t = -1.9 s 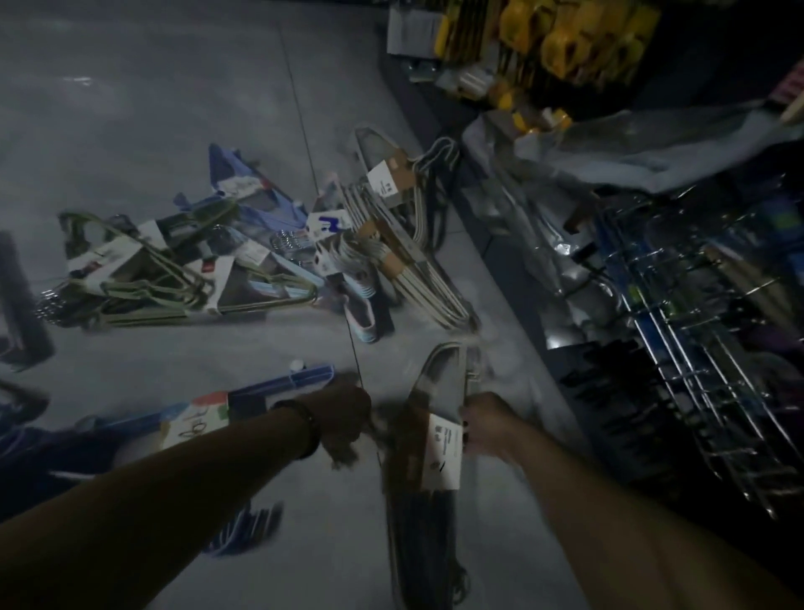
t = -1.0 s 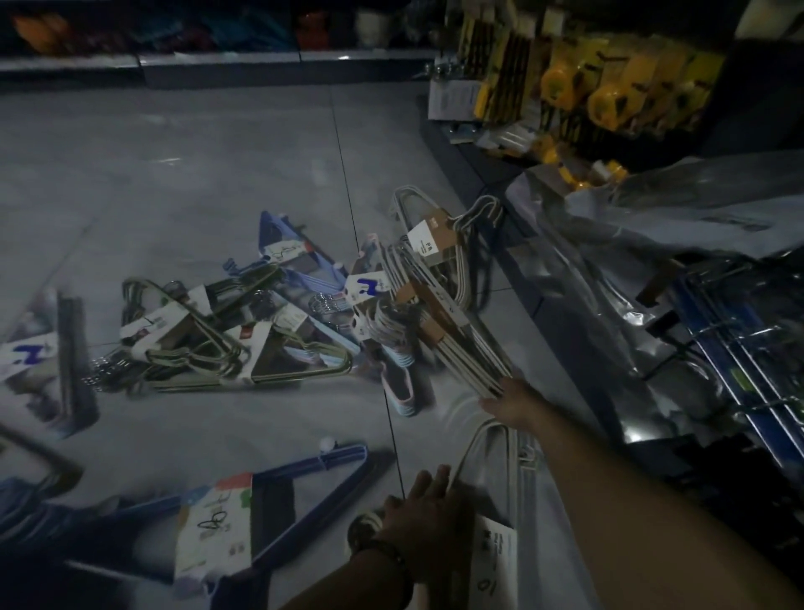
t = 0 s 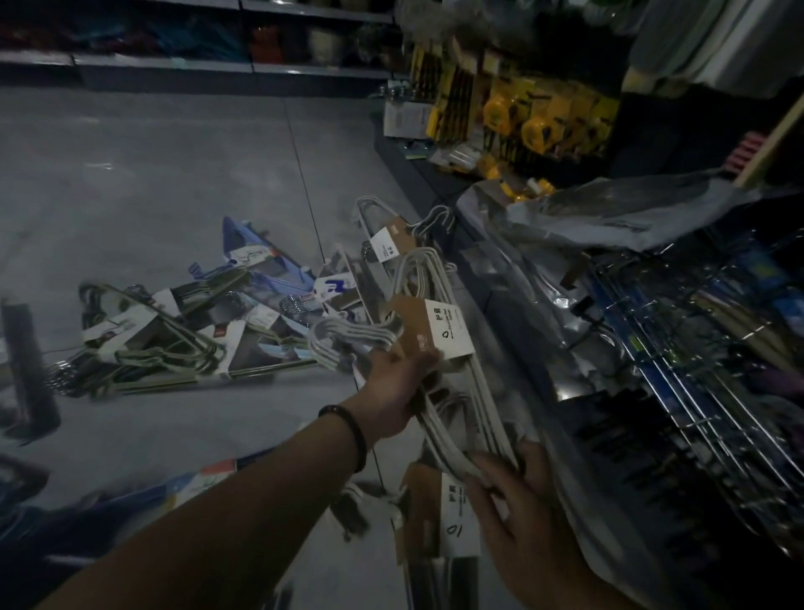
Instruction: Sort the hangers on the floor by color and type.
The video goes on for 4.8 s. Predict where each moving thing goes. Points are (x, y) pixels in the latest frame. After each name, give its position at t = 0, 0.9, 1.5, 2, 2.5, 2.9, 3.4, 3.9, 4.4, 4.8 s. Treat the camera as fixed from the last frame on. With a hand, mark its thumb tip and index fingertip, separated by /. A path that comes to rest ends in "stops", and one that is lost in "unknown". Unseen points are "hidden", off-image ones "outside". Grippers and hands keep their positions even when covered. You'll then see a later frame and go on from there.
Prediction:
beige hanger bundle with brown sleeve: (437, 346) (444, 509) (447, 476) stops
beige hanger bundle with brown sleeve: (393, 239) (393, 239) (393, 239) (390, 245) (393, 263) (405, 248) (404, 225) (324, 251) (285, 262) (381, 350)
left hand: (442, 353)/(431, 346) (429, 540)/(428, 550) (379, 442)/(373, 412) (397, 440)/(384, 391) (399, 433)/(385, 388) (402, 422)/(366, 397) (388, 385)/(384, 391) (326, 265)/(353, 287) (318, 316)/(335, 317) (383, 397)/(401, 397)
right hand: (468, 482)/(464, 454) (464, 465)/(472, 462) (446, 376)/(454, 365) (415, 315)/(414, 289) (418, 327)/(421, 319) (408, 266)/(420, 263) (433, 202)/(429, 224) (373, 310)/(380, 327) (383, 295)/(399, 271) (431, 280)/(398, 292)

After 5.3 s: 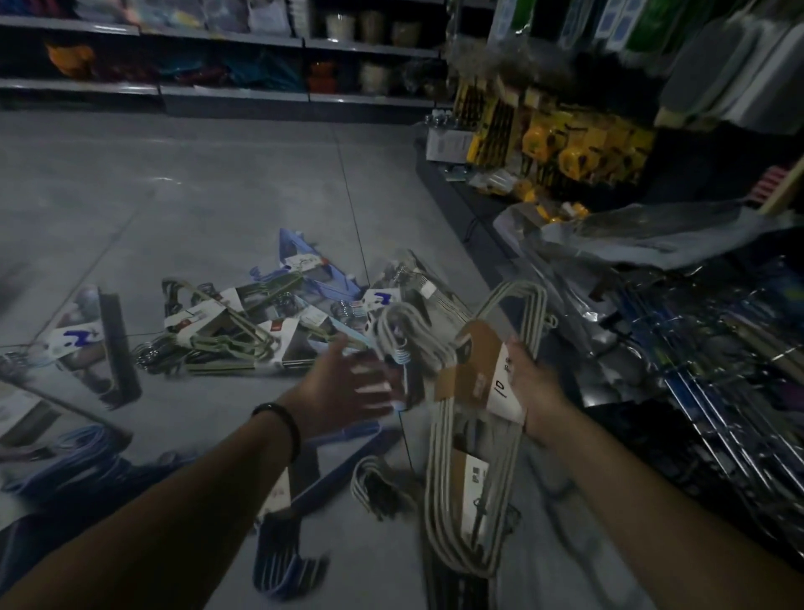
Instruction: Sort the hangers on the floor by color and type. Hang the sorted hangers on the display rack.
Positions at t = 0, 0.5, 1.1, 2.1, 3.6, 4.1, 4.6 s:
beige hanger bundle with brown sleeve: (484, 396) (479, 493) (466, 472) stops
left hand: (357, 334)/(388, 363) (391, 465)/(392, 451) (328, 424)/(328, 416) unknown
right hand: (505, 335)/(493, 367) (496, 432)/(502, 473) (420, 370)/(444, 381) unknown

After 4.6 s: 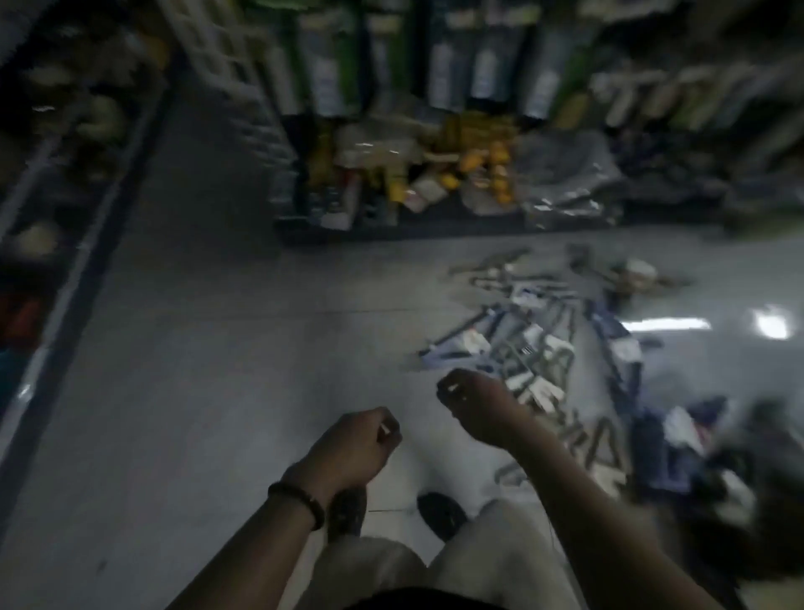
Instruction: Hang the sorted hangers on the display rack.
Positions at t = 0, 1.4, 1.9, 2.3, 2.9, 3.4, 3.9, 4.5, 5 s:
green hanger bundle with white label: (545, 395) (545, 395) (547, 396) (550, 391) (500, 409) (469, 420) stops
green hanger bundle with white label: (501, 370) (501, 370) (501, 370) (501, 370) (501, 370) (501, 370) (501, 370) (501, 370) (525, 381)
left hand: (401, 434)/(397, 430) (548, 444)/(552, 443) (553, 379)/(560, 362) (554, 369)/(561, 359) (501, 379)/(497, 376) (468, 395)/(463, 396) (457, 394)/(453, 397) (463, 389)/(459, 388) (474, 380)/(471, 385)
right hand: (440, 393)/(442, 394) (577, 460)/(578, 464) (574, 408)/(573, 418) (580, 410)/(577, 419) (535, 419)/(533, 426) (501, 436)/(504, 439) (498, 430)/(500, 434) (519, 405)/(526, 397) (515, 402)/(521, 403)

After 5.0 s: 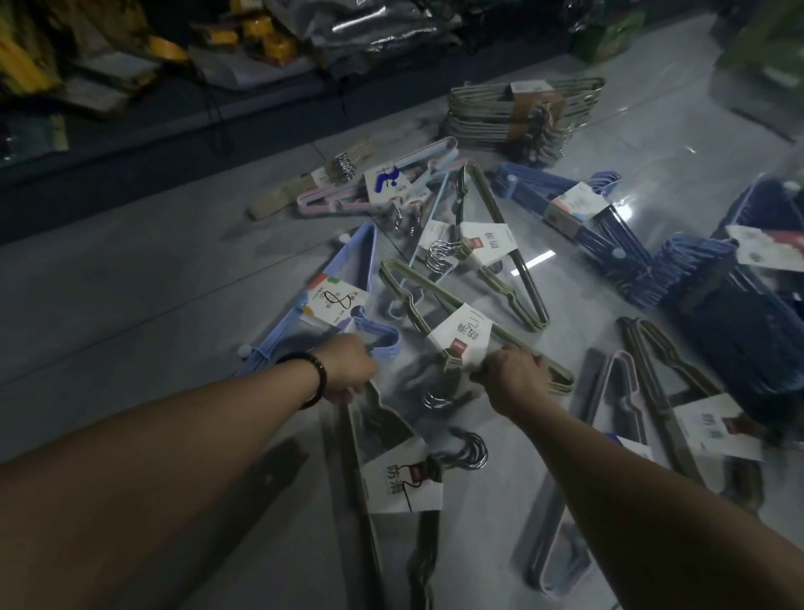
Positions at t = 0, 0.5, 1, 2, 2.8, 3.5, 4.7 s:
green hanger bundle with white label: (465, 335) (495, 295) (481, 297) (468, 385) (399, 484) (407, 458) (407, 458)
green hanger bundle with white label: (490, 243) (490, 243) (490, 243) (490, 243) (490, 243) (491, 242) (530, 225)
left hand: (364, 367)/(363, 383) (403, 269)/(428, 314) (444, 287)/(471, 331) (412, 301)/(414, 331) (373, 438)/(362, 434) (440, 355)/(434, 355) (477, 325)/(470, 306)
right hand: (472, 372)/(483, 368) (518, 302)/(531, 316) (546, 270)/(514, 305) (530, 320)/(512, 334) (468, 437)/(475, 435) (502, 326)/(521, 313) (550, 259)/(559, 277)

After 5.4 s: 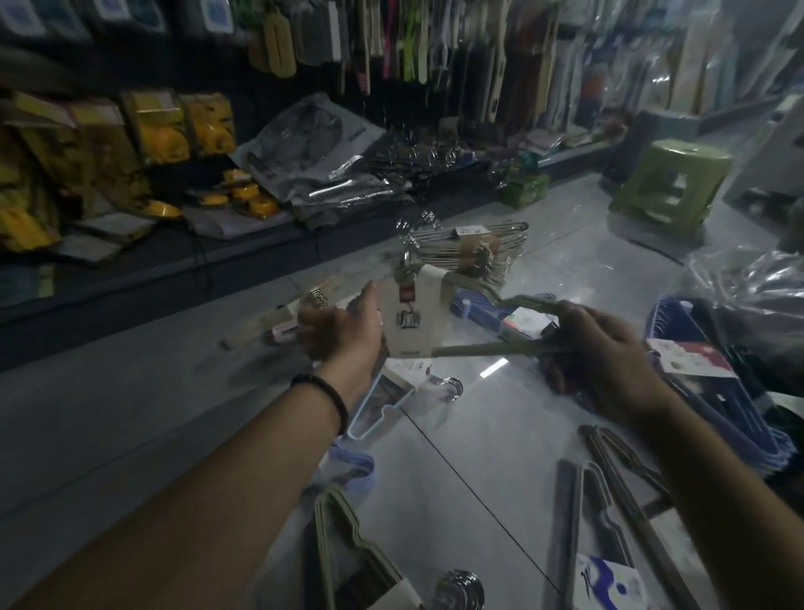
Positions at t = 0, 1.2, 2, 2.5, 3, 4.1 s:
green hanger bundle with white label: (421, 314) (406, 401) (374, 607) outside outside (362, 581)
blue hanger bundle with colorful label: (345, 465) (345, 465) (345, 465) (345, 465) (345, 465) (274, 404)
left hand: (370, 280)/(345, 306) (460, 453)/(460, 474) (314, 528)/(320, 540) (332, 561)/(329, 574) (331, 559)/(335, 579) (236, 468)/(225, 478)
right hand: (563, 306)/(538, 334) (478, 359)/(454, 397) (445, 559)/(459, 582) outside (463, 608)/outside (347, 457)/(348, 443)

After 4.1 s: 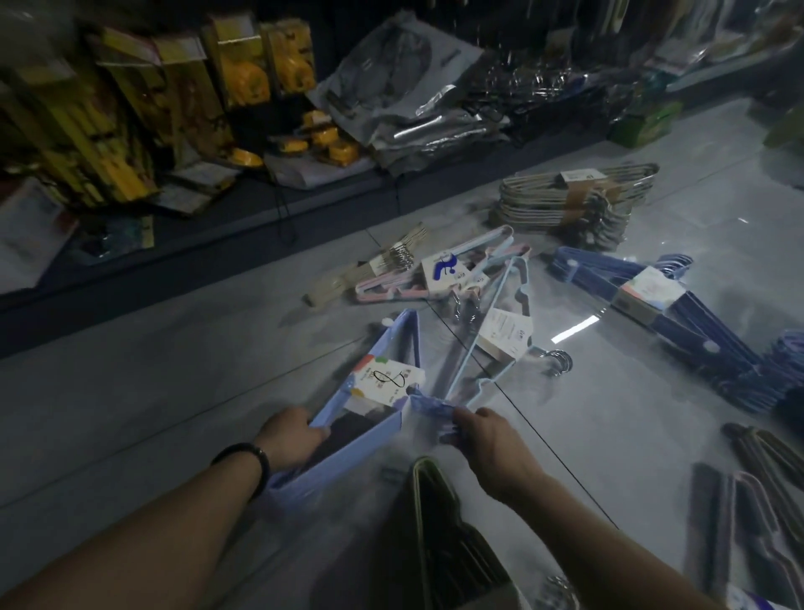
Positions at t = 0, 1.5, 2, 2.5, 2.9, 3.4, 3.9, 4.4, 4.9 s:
blue hanger bundle with colorful label: (381, 384) outside (723, 281) (679, 248) (675, 247) (648, 248) (656, 258) (657, 267) (657, 267)
left hand: (327, 432)/(316, 439) (791, 356)/(775, 369) (697, 261)/(695, 303) (676, 265)/(665, 301) (554, 162)/(593, 199) (562, 221)/(561, 229) (602, 236)/(596, 237) (599, 295)/(591, 286) (506, 288)/(496, 288)
right hand: (443, 436)/(442, 419) outside outside (729, 249)/(723, 227) (719, 239)/(706, 256) (634, 281)/(662, 262) (668, 297)/(664, 289) (675, 314)/(686, 297) (532, 350)/(543, 332)

